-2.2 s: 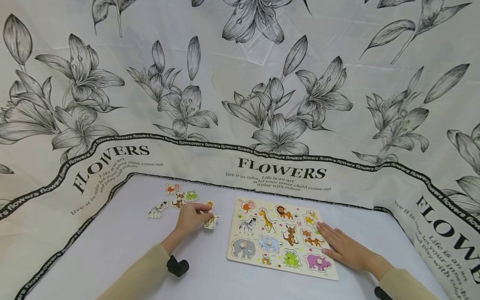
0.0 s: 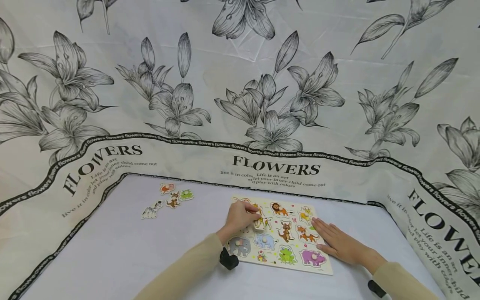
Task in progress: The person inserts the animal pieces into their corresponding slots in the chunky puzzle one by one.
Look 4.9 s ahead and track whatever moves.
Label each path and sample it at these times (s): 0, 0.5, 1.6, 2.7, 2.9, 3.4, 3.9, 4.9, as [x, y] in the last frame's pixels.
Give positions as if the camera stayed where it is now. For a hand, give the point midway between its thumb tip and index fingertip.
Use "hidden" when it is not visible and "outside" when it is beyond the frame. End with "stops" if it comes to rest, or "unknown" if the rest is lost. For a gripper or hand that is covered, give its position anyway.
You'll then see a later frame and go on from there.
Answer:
left hand: [267, 213] [270, 214] [272, 213] [271, 213] [271, 213] [260, 208] [243, 204] [208, 193]

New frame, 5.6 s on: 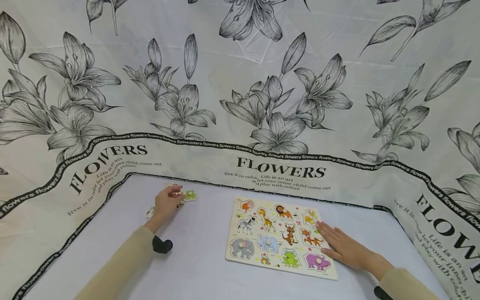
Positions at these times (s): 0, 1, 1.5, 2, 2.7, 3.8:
brown kangaroo puzzle piece: [179, 202] [179, 202] [179, 202] [179, 200] [179, 201] [194, 207]
left hand: [191, 190] [185, 196] [187, 198] [187, 198] [188, 198] [204, 202]

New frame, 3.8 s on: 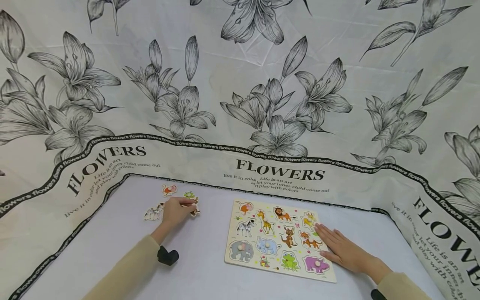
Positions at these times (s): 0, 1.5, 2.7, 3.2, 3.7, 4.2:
brown kangaroo puzzle piece: [193, 209] [232, 219] [261, 230] [271, 231] [279, 234] [286, 236]
left hand: [203, 204] [242, 213] [271, 224] [280, 226] [287, 228] [293, 230]

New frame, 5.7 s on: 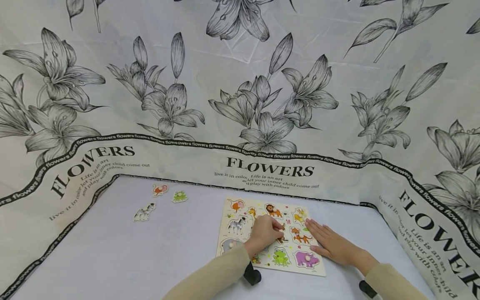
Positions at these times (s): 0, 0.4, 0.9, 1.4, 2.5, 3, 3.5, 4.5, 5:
left hand: [290, 230] [289, 231] [289, 234] [282, 228] [251, 213] [234, 208] [219, 203] [196, 193] [192, 191]

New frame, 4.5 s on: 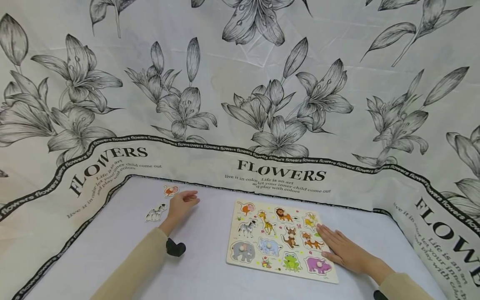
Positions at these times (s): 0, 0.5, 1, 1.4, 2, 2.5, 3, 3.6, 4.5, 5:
green frog puzzle piece: [190, 198] [190, 198] [191, 197] [192, 197] [192, 197] [192, 197] [192, 197] [194, 199] [203, 203] [215, 208]
left hand: [206, 195] [203, 193] [200, 193] [200, 195] [199, 195] [199, 195] [200, 195] [201, 196] [210, 200] [222, 205]

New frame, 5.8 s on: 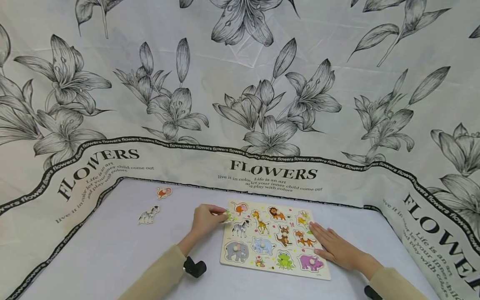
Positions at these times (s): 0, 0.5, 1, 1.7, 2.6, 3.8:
green frog puzzle piece: [228, 217] [239, 222] [251, 228] [269, 242] [284, 257] [288, 262]
left hand: [235, 214] [247, 219] [259, 225] [277, 238] [292, 252] [297, 257]

